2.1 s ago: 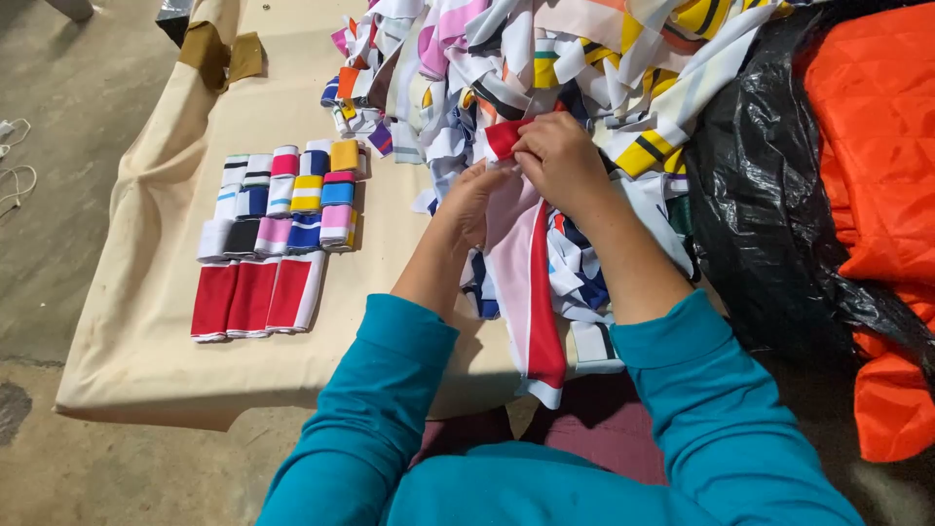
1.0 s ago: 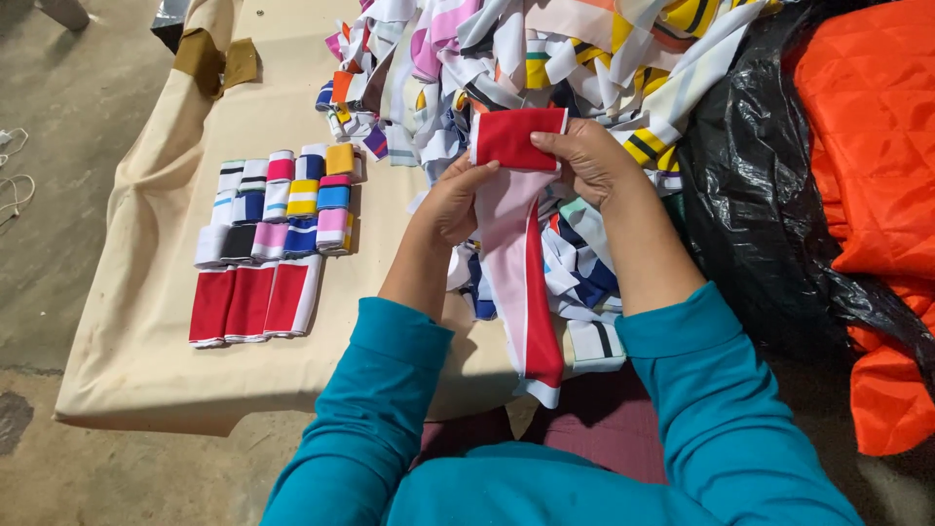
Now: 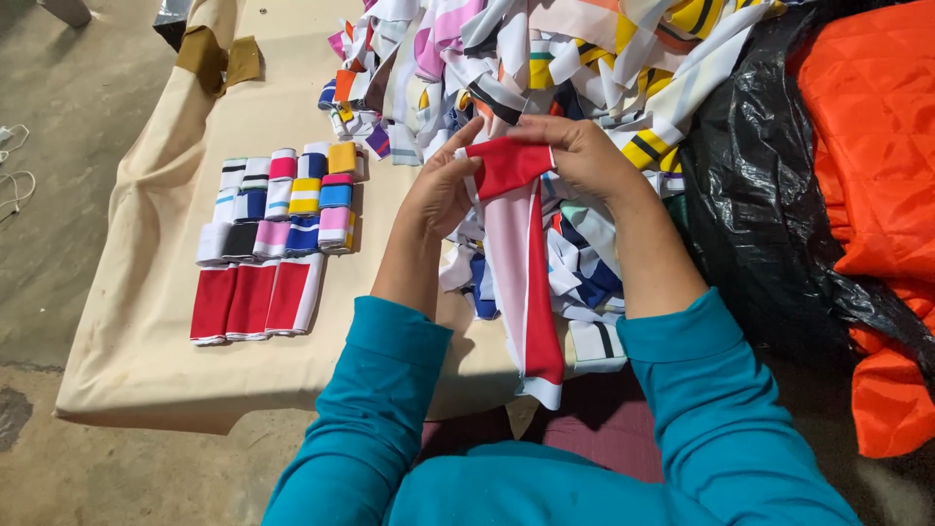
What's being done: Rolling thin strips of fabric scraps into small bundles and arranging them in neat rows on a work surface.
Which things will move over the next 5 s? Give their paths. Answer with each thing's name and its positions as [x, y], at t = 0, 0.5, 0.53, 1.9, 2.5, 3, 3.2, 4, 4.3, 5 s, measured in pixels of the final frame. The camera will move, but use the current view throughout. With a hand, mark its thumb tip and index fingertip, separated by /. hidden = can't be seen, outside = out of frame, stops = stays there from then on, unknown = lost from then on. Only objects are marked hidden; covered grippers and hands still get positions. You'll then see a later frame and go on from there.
red fabric strip with white edges: [517, 234] [510, 226] [507, 221] [505, 225] [500, 226] [494, 228] [492, 224] [506, 228] [509, 225] [501, 226]
left hand: [480, 160]/[478, 122] [472, 148]/[468, 94] [468, 145]/[463, 89] [471, 140]/[477, 139] [463, 148]/[467, 138] [448, 152]/[455, 123] [442, 144]/[451, 112] [465, 136]/[471, 114] [498, 179]/[492, 121] [460, 162]/[465, 128]
right hand: [519, 164]/[507, 134] [501, 181]/[516, 140] [506, 173]/[515, 138] [512, 185]/[523, 114] [514, 162]/[506, 159] [520, 169]/[497, 174] [531, 167]/[523, 170] [524, 156]/[491, 131] [533, 153]/[500, 125] [520, 166]/[487, 140]

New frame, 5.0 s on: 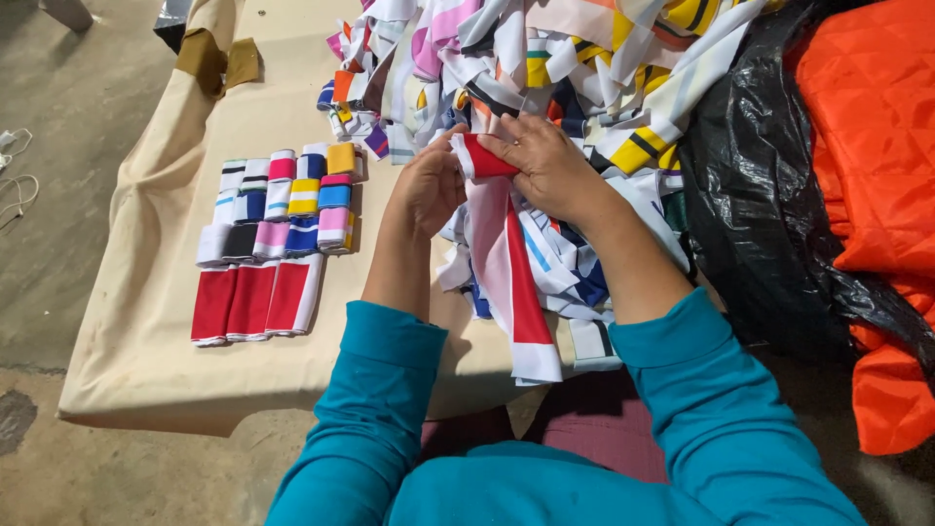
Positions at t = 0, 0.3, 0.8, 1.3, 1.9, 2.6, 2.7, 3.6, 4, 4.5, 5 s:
red fabric strip with white edges: [498, 226] [496, 222] [480, 211] [488, 192] [488, 204] [488, 206] [490, 208] [488, 219] [487, 213] [487, 203] [484, 198]
left hand: [457, 163]/[461, 129] [471, 155]/[458, 117] [457, 146]/[456, 86] [449, 130]/[461, 61] [465, 145]/[455, 104] [464, 147]/[481, 134] [470, 152]/[483, 140] [463, 149]/[475, 137] [465, 168]/[463, 125] [470, 161]/[469, 112] [452, 156]/[451, 102]
right hand: [516, 167]/[483, 141] [515, 163]/[481, 124] [518, 136]/[507, 112] [538, 138]/[496, 119] [509, 143]/[509, 123] [516, 144]/[512, 110] [515, 150]/[512, 113] [510, 184]/[492, 167] [530, 182]/[489, 164] [497, 160]/[493, 139] [520, 214]/[495, 180]

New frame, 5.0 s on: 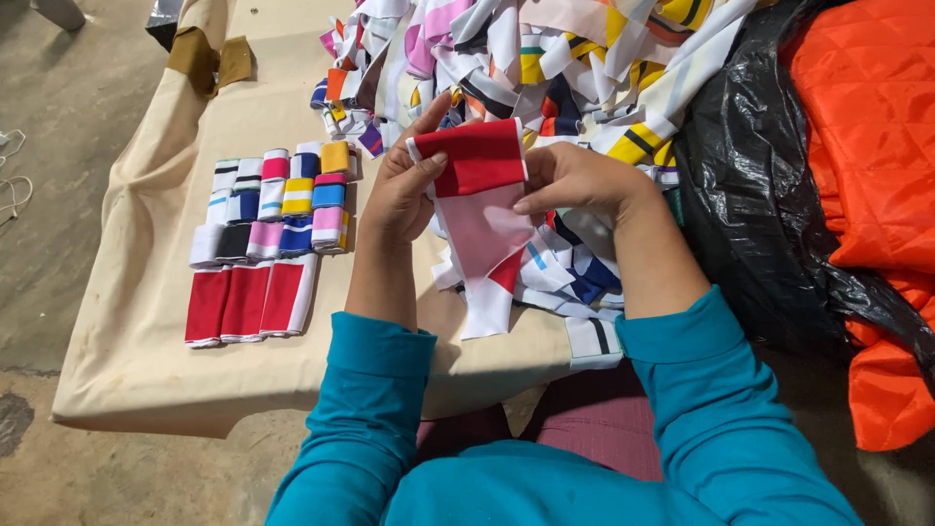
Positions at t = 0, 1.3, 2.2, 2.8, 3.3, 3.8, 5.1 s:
red fabric strip with white edges: [479, 197] [485, 197] [484, 197] [489, 183] [498, 163] [499, 160] [485, 169]
left hand: [446, 155]/[444, 101] [458, 156]/[460, 138] [471, 177]/[455, 109] [479, 162]/[483, 144] [510, 183]/[506, 166] [488, 159]/[489, 177] [487, 182]/[489, 171]
right hand: [515, 213]/[490, 179] [509, 180]/[490, 167] [504, 166]/[498, 107] [506, 152]/[496, 117] [513, 144]/[517, 114] [513, 136]/[519, 112] [487, 159]/[487, 155]

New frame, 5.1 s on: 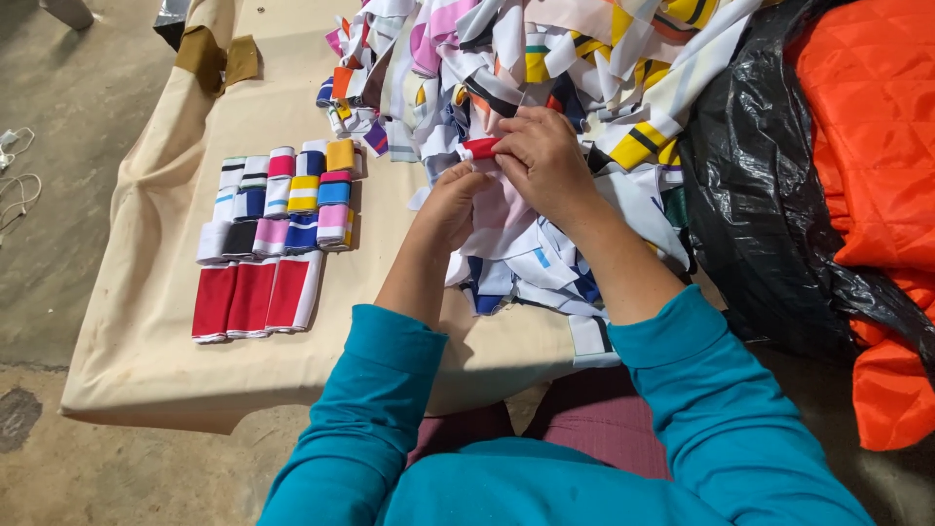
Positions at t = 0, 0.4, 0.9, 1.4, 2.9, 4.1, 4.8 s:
red fabric strip with white edges: [489, 168] [489, 157] [507, 158] [499, 181] [488, 165] [492, 166] [484, 173]
left hand: [492, 181]/[494, 170] [476, 146]/[486, 147] [491, 165]/[497, 157] [473, 161]/[483, 140] [460, 152]/[485, 158] [474, 161]/[473, 139] [488, 163]/[489, 149]
right hand: [492, 157]/[491, 153] [510, 132]/[509, 115] [515, 147]/[513, 123] [520, 174]/[506, 157] [518, 168]/[500, 152] [511, 159]/[502, 145] [494, 148]/[497, 145]

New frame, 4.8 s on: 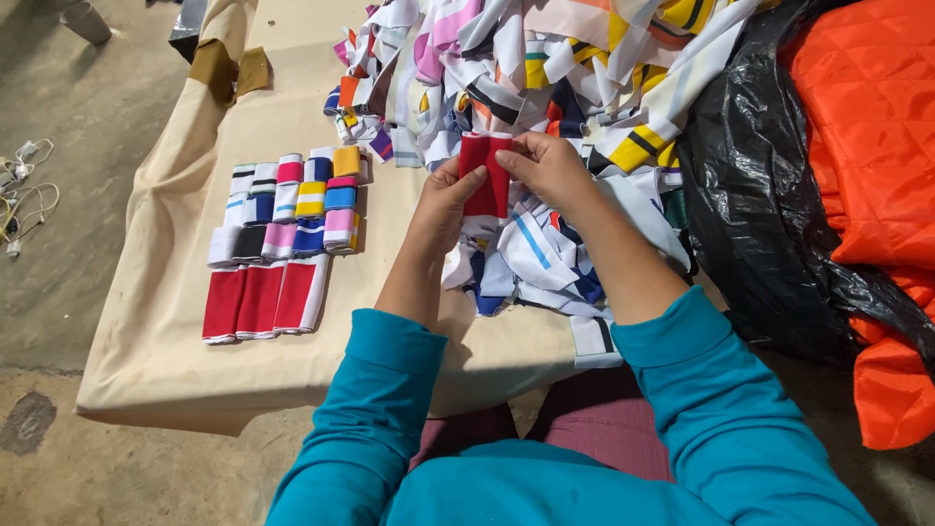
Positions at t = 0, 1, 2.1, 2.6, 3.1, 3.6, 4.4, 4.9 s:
red fabric strip with white edges: [484, 177] [494, 184] [473, 156] [480, 196] [460, 253] [286, 271] [336, 284] [338, 281]
left hand: [487, 167]/[489, 154] [476, 157]/[496, 150] [463, 154]/[435, 119] [455, 179]/[461, 159] [465, 244]/[460, 201] [284, 260]/[266, 227] [324, 284]/[301, 243] [326, 281]/[311, 246]
right hand: [493, 153]/[497, 150] [497, 171]/[497, 157] [491, 165]/[494, 153] [492, 185]/[485, 171] [471, 230]/[460, 220] [466, 207]/[454, 190] stops

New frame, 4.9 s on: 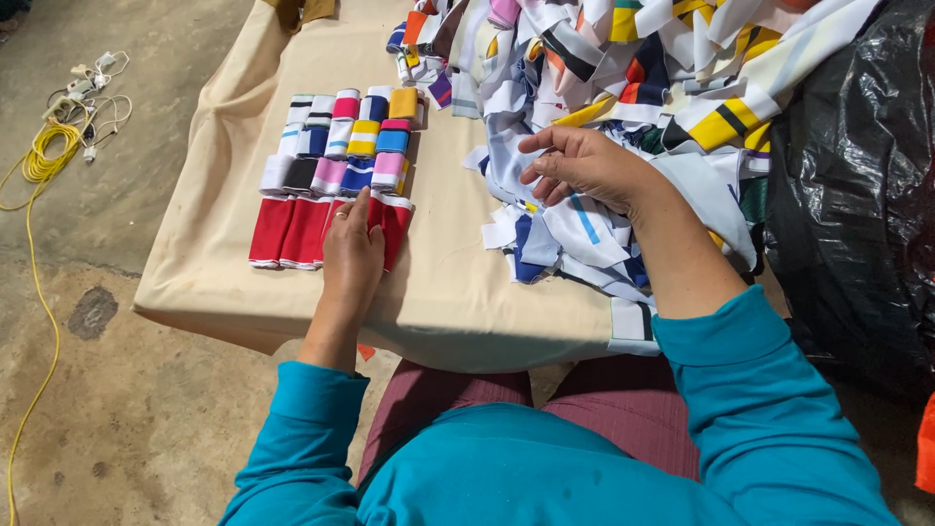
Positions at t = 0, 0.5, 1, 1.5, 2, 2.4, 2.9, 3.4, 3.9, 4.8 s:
red fabric strip with white edges: [389, 231] [393, 228] [390, 225] [398, 227] [376, 252] stops
white fabric scrap with light blue stripe: [586, 225] [586, 225] [586, 225] [586, 225] [586, 225] [586, 225] [579, 205] [631, 113] [719, 138] [678, 153]
navy blue fabric strip: hidden hidden hidden hidden hidden hidden hidden [644, 205] [629, 80] [320, 43]
left hand: [375, 229]/[364, 191] [383, 232]/[383, 209] [434, 247]/[417, 210] [439, 260]/[428, 211] [546, 165]/[537, 139] [493, 132]/[515, 126] [524, 147]/[536, 125] [611, 175]/[617, 162] [539, 141]/[557, 158] [318, 102]/[331, 61]
right hand: [531, 166]/[520, 151] [533, 167]/[520, 156] [540, 169]/[524, 157] [539, 181]/[525, 173] [553, 166]/[549, 168] [623, 113]/[615, 118] [589, 220]/[593, 214] [665, 76]/[659, 63] outside [620, 160]/[603, 162]

